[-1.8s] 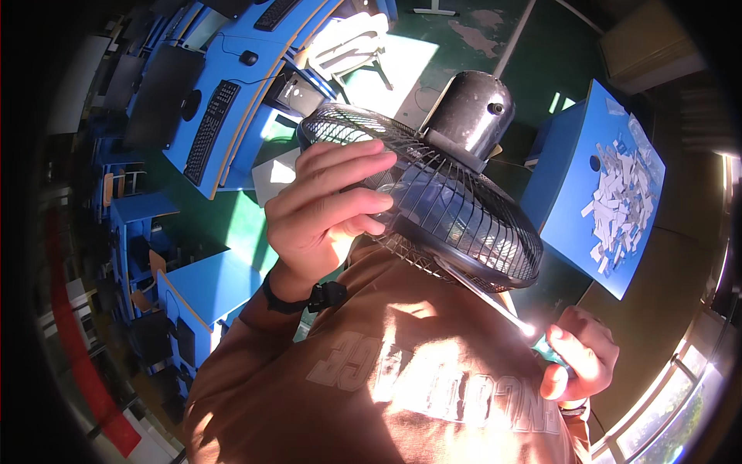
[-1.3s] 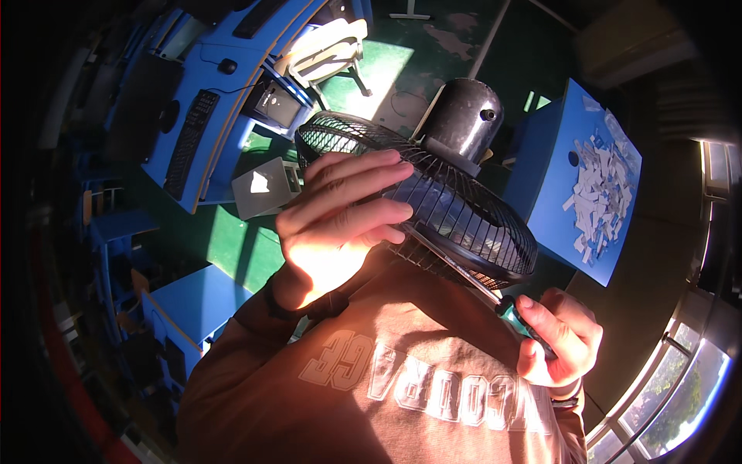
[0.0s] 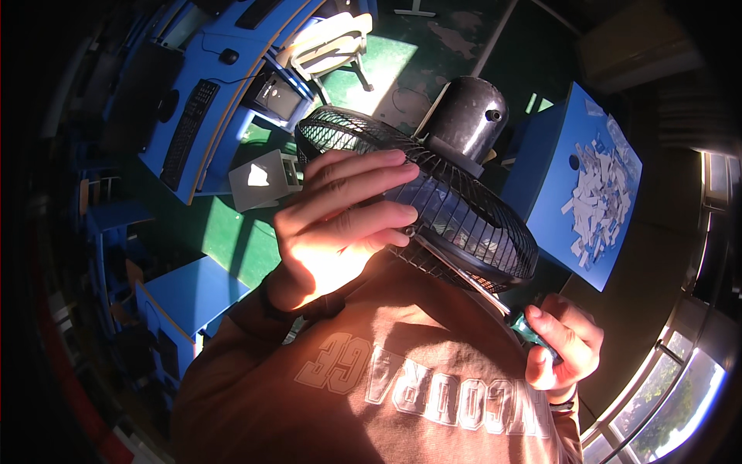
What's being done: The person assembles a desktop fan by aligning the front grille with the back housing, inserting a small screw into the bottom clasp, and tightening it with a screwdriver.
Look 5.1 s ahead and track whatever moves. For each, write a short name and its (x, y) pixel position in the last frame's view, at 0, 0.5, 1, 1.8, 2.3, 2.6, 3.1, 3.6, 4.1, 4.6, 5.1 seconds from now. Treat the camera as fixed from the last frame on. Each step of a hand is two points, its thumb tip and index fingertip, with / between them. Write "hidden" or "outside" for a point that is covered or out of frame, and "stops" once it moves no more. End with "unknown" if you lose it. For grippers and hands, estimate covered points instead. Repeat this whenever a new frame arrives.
black electric fan with wire grille: (427, 191) (425, 191) (424, 191) (429, 191) (435, 191) (458, 200) (455, 195) (430, 190) (419, 192) (427, 191) (457, 201)
green-handled screwdriver: (515, 318) (512, 315) (526, 305) (550, 314) (602, 283) (585, 208) (563, 213) stops
left hand: (403, 235)/(402, 208) (403, 237)/(403, 212) (399, 240)/(408, 213) (398, 237)/(408, 217) (399, 243)/(403, 215) (383, 238)/(377, 214) (373, 243)/(361, 229) (398, 239)/(401, 217) (406, 237)/(408, 216) (403, 240)/(403, 216) (369, 234)/(354, 213)
right hand: (528, 345)/(529, 307) (524, 343)/(525, 304) (555, 331)/(544, 292) (589, 340)/(568, 300) (646, 323)/(618, 262) (578, 213)/(575, 211) (568, 209)/(576, 218) (445, 281)/(430, 240) (449, 269)/(422, 242) (514, 263)/(527, 215) (561, 217)/(568, 228)

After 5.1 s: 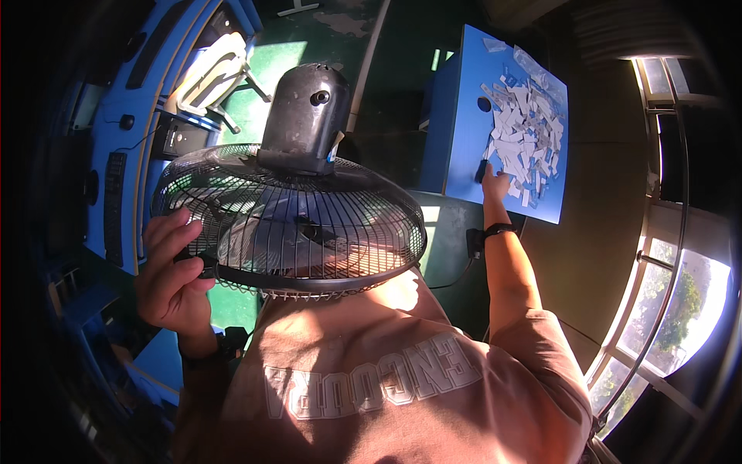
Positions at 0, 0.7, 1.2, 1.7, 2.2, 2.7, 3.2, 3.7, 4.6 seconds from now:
black electric fan with wire grille: (294, 206) (265, 208) (245, 219) (246, 215) (248, 215) (248, 217) (245, 220) (254, 220) (260, 218)
green-handled screwdriver: (485, 160) (526, 241) (369, 318) (378, 321) (382, 317) (383, 319) (374, 318) (357, 322) (350, 316)
left hand: (218, 272)/(195, 260) (236, 274)/(215, 255) (238, 270)/(217, 253) (241, 271)/(218, 252) (241, 272)/(219, 253) (242, 272)/(220, 254) (242, 277)/(221, 258) (233, 272)/(216, 255) (231, 259)/(218, 260)
right hand: (487, 163)/(499, 173) (531, 280)/(533, 236) (389, 356)/(400, 320) (394, 360)/(413, 321) (399, 357)/(420, 317) (398, 359)/(422, 316) (395, 359)/(420, 313) (386, 366)/(419, 315) (396, 386)/(455, 307)

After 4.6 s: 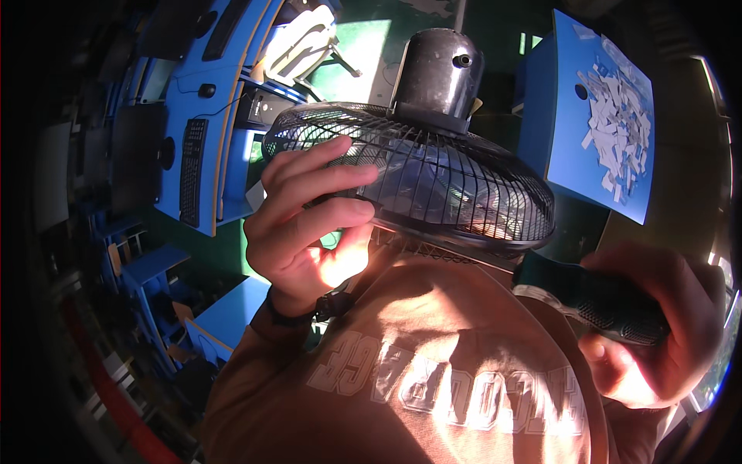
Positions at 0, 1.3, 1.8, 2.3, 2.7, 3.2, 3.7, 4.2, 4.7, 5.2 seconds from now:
green-handled screwdriver: (525, 274) (623, 233) (542, 267) (535, 258) (534, 249) (551, 251) (547, 255) (541, 251) (579, 257) (553, 252)
right hand: (566, 350)/(617, 271) (645, 283)/(644, 232) (560, 325)/(593, 258) (563, 317)/(597, 243) (580, 331)/(603, 233) (592, 314)/(601, 230) (601, 325)/(609, 234) (599, 331)/(611, 233) (593, 340)/(619, 230) (602, 331)/(613, 226)

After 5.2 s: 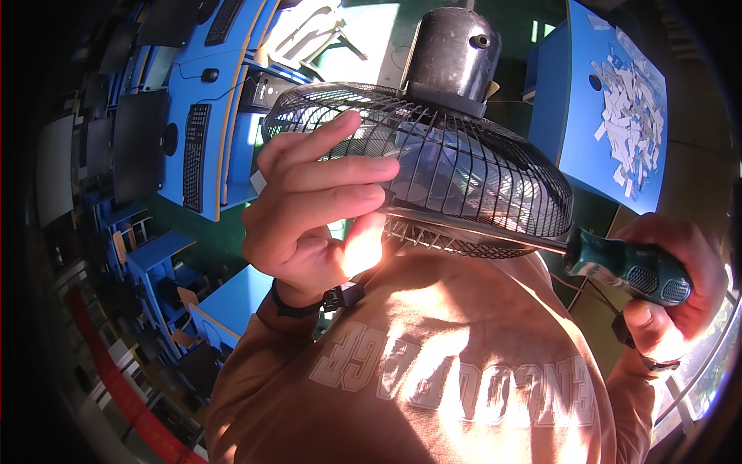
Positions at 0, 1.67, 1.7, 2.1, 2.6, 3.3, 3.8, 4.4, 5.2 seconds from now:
black electric fan with wire grille: (429, 155) (433, 160) (433, 160) (437, 161) (429, 161) (429, 158) (427, 157) (454, 149) (427, 145)
green-handled screwdriver: (574, 252) (565, 250) (565, 250) (555, 270) (579, 277) (565, 266) (576, 260) (664, 233) (539, 261)
left hand: (381, 191)/(369, 189) (380, 200)/(366, 189) (381, 199)/(366, 189) (386, 203)/(373, 189) (391, 206)/(381, 187) (386, 203)/(380, 192) (392, 203)/(384, 195) (366, 212)/(345, 189) (388, 215)/(371, 194)
right hand: (621, 343)/(635, 227) (632, 289)/(593, 243) (632, 289)/(595, 243) (611, 342)/(610, 262) (604, 338)/(625, 262) (612, 325)/(605, 258) (647, 298)/(614, 250) (687, 260)/(661, 228) (544, 285)/(560, 243)

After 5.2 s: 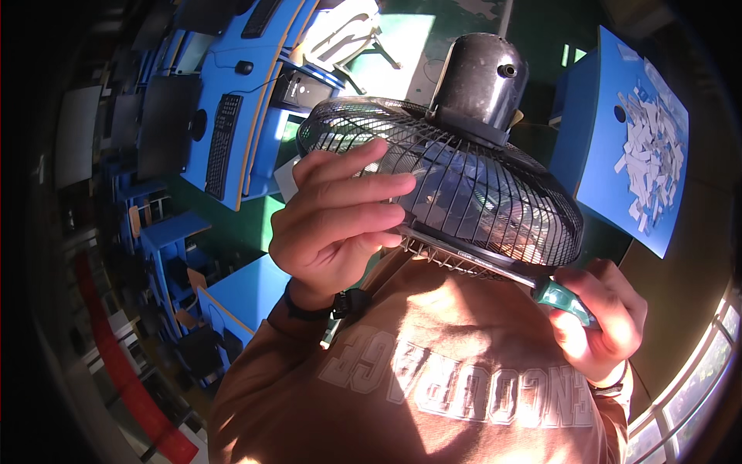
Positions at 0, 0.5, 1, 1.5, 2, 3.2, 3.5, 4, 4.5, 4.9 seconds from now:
black electric fan with wire grille: (450, 172) (449, 170) (449, 174) (452, 171) (452, 170) (455, 175) (442, 175) (431, 177) (347, 156) (344, 143)
green-handled screwdriver: (540, 289) (538, 288) (535, 293) (535, 292) (541, 295) (541, 325) (565, 324) (584, 317) hidden outside
left hand: (408, 231)/(394, 211) (407, 236)/(391, 213) (406, 239)/(392, 217) (407, 236)/(391, 216) (408, 236)/(391, 214) (400, 216)/(396, 216) (408, 222)/(405, 209) (410, 226)/(407, 185) (428, 239)/(362, 161) (441, 226)/(341, 159)
right hand: (542, 312)/(562, 274) (538, 310)/(558, 272) (536, 314)/(555, 275) (535, 314)/(555, 277) (541, 315)/(560, 279) (543, 355)/(579, 310) (567, 351)/(601, 308) (569, 346)/(624, 293) unknown

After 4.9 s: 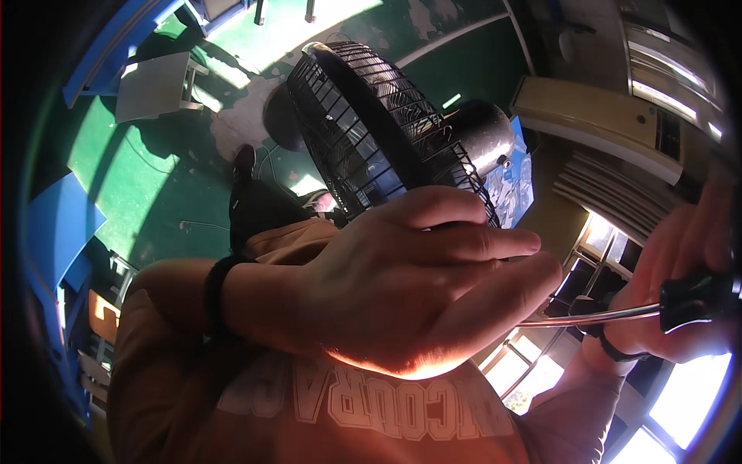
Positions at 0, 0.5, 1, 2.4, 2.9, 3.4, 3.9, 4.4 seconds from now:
black electric fan with wire grille: (394, 145) (399, 140) (390, 145) (343, 163) (389, 191) (485, 278) (466, 272) (466, 273)
green-handled screwdriver: (668, 307) (639, 276) (608, 250) (453, 213) stops
small metal screw: hidden hidden hidden hidden hidden (530, 284) (503, 311) (473, 300)
left hand: (490, 305)/(544, 270) (503, 282)/(530, 270) (491, 306)/(539, 264) (191, 187)/(242, 52) (321, 313)/(344, 213) (445, 279)/(513, 214) (456, 289)/(523, 222) (455, 287)/(489, 258)

